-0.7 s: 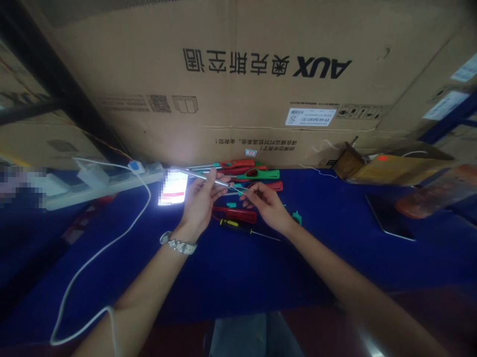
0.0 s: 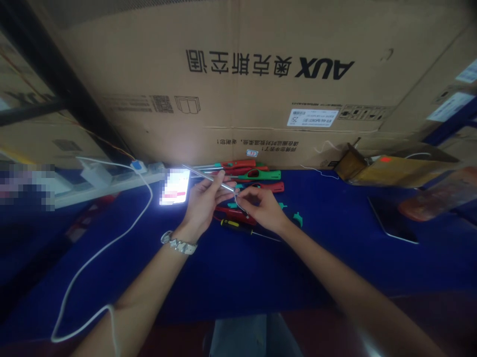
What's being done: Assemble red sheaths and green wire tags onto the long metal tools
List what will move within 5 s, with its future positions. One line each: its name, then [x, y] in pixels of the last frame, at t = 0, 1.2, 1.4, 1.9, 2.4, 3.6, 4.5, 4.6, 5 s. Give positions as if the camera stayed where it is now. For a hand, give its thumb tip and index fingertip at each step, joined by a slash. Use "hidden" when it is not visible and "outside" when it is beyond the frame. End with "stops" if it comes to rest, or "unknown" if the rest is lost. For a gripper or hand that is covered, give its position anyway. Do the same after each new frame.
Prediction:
left hand: [228, 172]/[229, 179] [231, 173]/[232, 181] [231, 174]/[233, 182] [235, 176]/[235, 185] [236, 176]/[236, 185] [225, 174]/[226, 183] [230, 176]/[231, 183] [230, 175]/[231, 184] [235, 183]/[232, 191]
right hand: [234, 199]/[237, 203] [237, 206]/[242, 208] [241, 205]/[248, 209] [245, 205]/[250, 209] [245, 209]/[247, 211] [234, 207]/[234, 208] [235, 199]/[235, 204] [234, 200]/[236, 204] [233, 202]/[234, 200]

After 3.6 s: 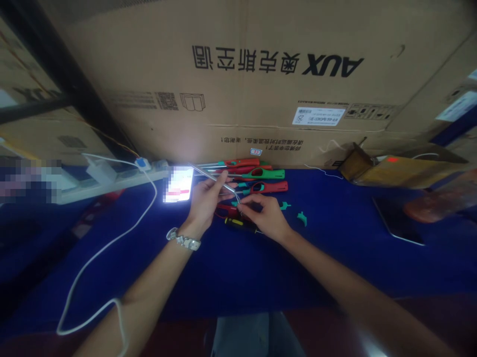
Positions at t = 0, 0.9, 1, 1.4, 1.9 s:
left hand: [231, 172]/[231, 181] [236, 174]/[236, 182] [236, 173]/[236, 182] [241, 181]/[236, 189] [233, 179]/[231, 189]
right hand: [239, 205]/[238, 207] [240, 197]/[240, 202] [239, 199]/[241, 202] [238, 201]/[239, 199] [252, 213]/[253, 212]

